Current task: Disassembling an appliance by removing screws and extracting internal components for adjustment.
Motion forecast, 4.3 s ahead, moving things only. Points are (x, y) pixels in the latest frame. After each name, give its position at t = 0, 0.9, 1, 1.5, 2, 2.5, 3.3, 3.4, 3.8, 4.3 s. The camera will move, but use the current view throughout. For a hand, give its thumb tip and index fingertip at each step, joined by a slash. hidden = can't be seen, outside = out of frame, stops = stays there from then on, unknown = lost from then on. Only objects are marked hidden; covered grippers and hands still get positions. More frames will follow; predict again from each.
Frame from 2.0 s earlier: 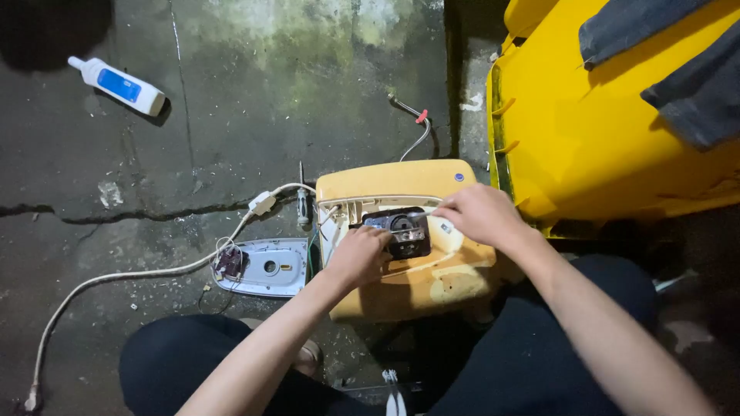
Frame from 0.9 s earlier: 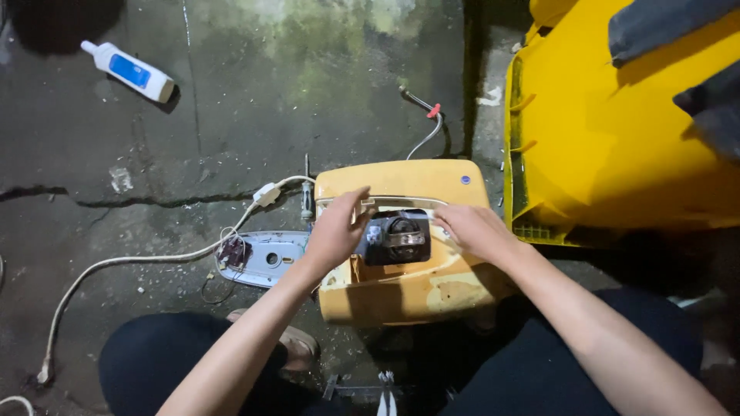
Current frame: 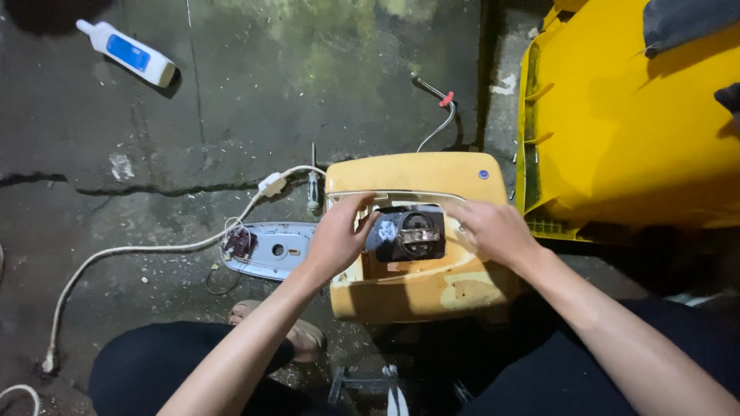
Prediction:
slim metal hand tool: (439, 208) (443, 209) (444, 209) (441, 210) (431, 228) (428, 231) (426, 230) (427, 230) (431, 229) (425, 232)
left hand: (375, 213)/(372, 193) (406, 253)/(399, 224) (403, 252)/(399, 224) (401, 249)/(405, 241) (394, 248)/(391, 235) (393, 246)/(396, 234) (395, 246)/(400, 231) (396, 246)/(399, 233) (397, 246)/(398, 239) (397, 246)/(400, 241)
right hand: (459, 211)/(438, 204) (461, 213)/(460, 220) (461, 212)/(460, 219) (459, 212)/(456, 214) (454, 227)/(459, 232) (451, 232)/(452, 238) (447, 237)/(453, 235) (446, 234)/(454, 237) (449, 230)/(457, 235) (448, 238)/(452, 238)

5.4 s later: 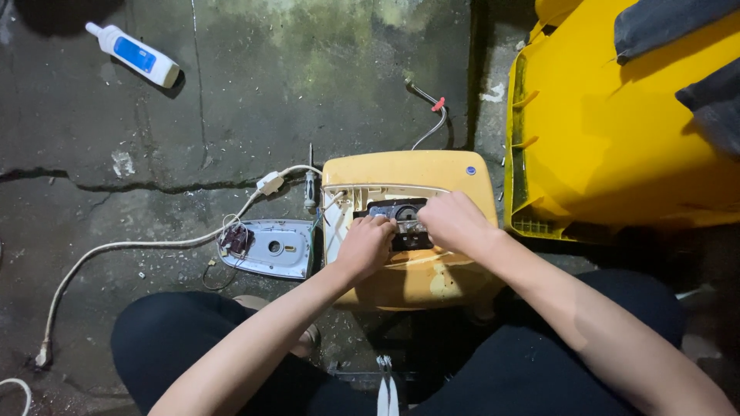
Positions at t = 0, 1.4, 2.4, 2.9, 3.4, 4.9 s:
right hand: (436, 227)/(437, 224) (433, 215)/(439, 223) (439, 233)/(437, 228) (428, 218)/(436, 226) stops

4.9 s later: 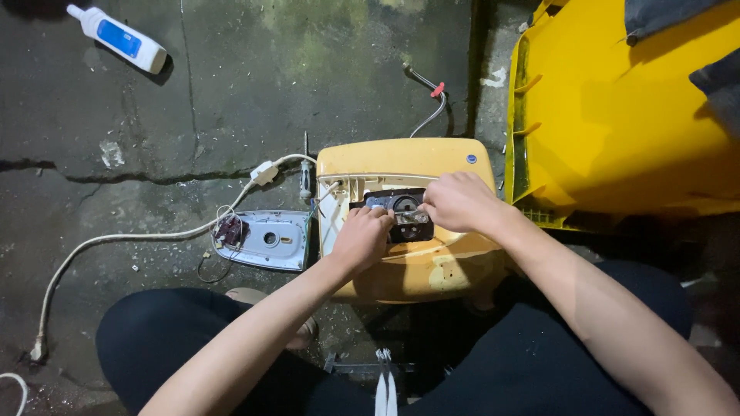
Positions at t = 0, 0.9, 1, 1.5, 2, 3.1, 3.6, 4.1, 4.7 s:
slim metal hand tool: (417, 211) (415, 211) (415, 212) (417, 209) (443, 177) (417, 194) (417, 185) (416, 198) (414, 197)
left hand: (387, 228)/(393, 217) (389, 227)/(393, 216) (388, 227)/(392, 216) (389, 228)/(392, 217) (393, 238)/(398, 204) (385, 215)/(383, 189) (381, 217)/(380, 191) (383, 231)/(388, 206) (388, 229)/(389, 209)
right hand: (429, 206)/(438, 213) (434, 213)/(438, 217) (434, 212)/(439, 218) (433, 208)/(438, 214) (462, 179)/(461, 185) (440, 198)/(427, 197) (440, 193)/(424, 186) (439, 209)/(430, 201) (433, 202)/(435, 205)

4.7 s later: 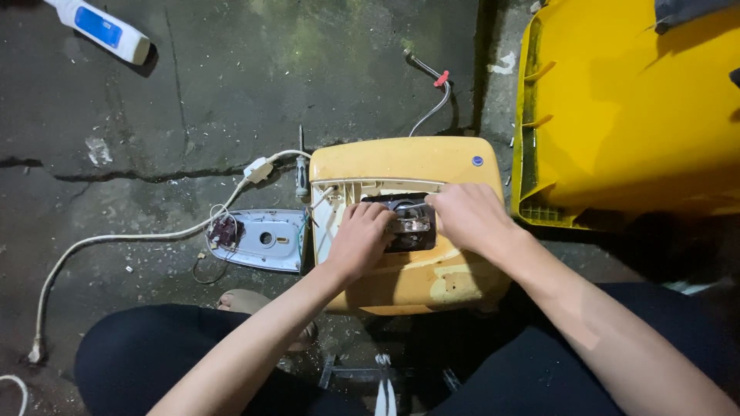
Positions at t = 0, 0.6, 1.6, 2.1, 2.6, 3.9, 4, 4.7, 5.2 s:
slim metal hand tool: (419, 206) hidden (443, 209) (437, 205) (436, 198) (414, 222) (413, 222) (415, 220) (420, 223)
left hand: (391, 238)/(392, 217) (395, 235)/(394, 219) (393, 235)/(391, 218) (391, 238)/(391, 222) (398, 238)/(400, 229) (394, 233)/(395, 221) stops
right hand: (439, 212)/(441, 214) (462, 211)/(470, 230) (466, 210)/(459, 214) (458, 206)/(457, 211) (456, 200)/(456, 204) (434, 228)/(433, 228) (433, 225)/(434, 225) (439, 216)/(446, 220) (443, 218)/(438, 214)

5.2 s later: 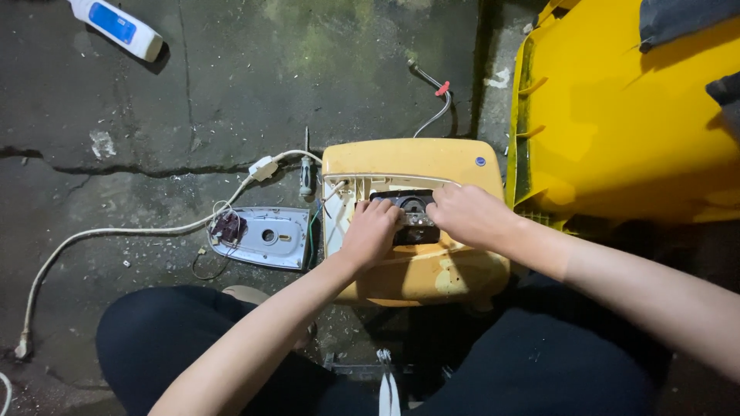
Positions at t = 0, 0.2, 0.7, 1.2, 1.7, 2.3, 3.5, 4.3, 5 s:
slim metal hand tool: (424, 215) (426, 215) (418, 216) (423, 209) (452, 196) (456, 228) (448, 231) (428, 193) (423, 191)
left hand: (402, 225)/(397, 219) (402, 225)/(397, 218) (401, 224)/(398, 218) (402, 226)/(399, 216) (400, 240)/(401, 212) (401, 230)/(399, 215) (399, 230)/(399, 213) (385, 208)/(387, 195) (386, 212)/(387, 201)
right hand: (447, 211)/(442, 207) (450, 210)/(441, 206) (434, 213)/(440, 217) (444, 206)/(448, 210) (465, 203)/(460, 214) (481, 223)/(474, 226) (470, 225)/(463, 226) (453, 195)/(440, 189) (450, 198)/(439, 196)

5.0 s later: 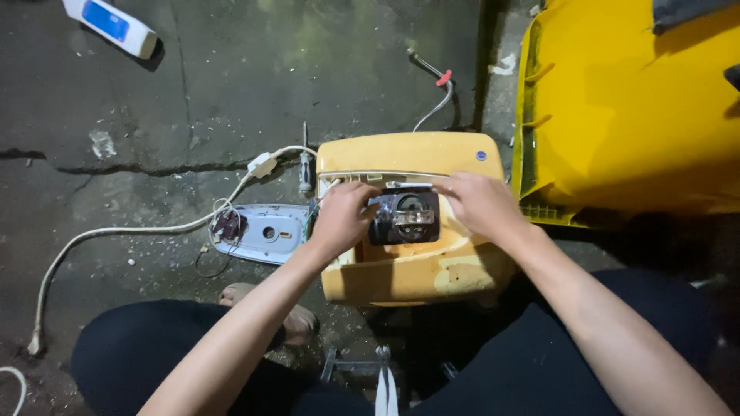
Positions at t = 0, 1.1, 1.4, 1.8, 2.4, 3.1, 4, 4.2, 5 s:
slim metal hand tool: (416, 185) (417, 209) (417, 209) hidden hidden hidden hidden hidden hidden
left hand: (377, 208)/(378, 196) (395, 217)/(397, 210) (406, 219)/(406, 215) (414, 220)/(407, 217) (416, 216)/(403, 213) (407, 214)/(398, 209) (415, 212)/(410, 210) (413, 216)/(409, 215) (406, 213)/(408, 207)
right hand: (445, 192)/(434, 190) (440, 214)/(442, 215) (440, 212)/(438, 209) (433, 210)/(432, 211) (420, 214)/(431, 224) (415, 195)/(427, 201) (429, 201)/(445, 208) (431, 205)/(445, 213) (425, 193)/(430, 197)

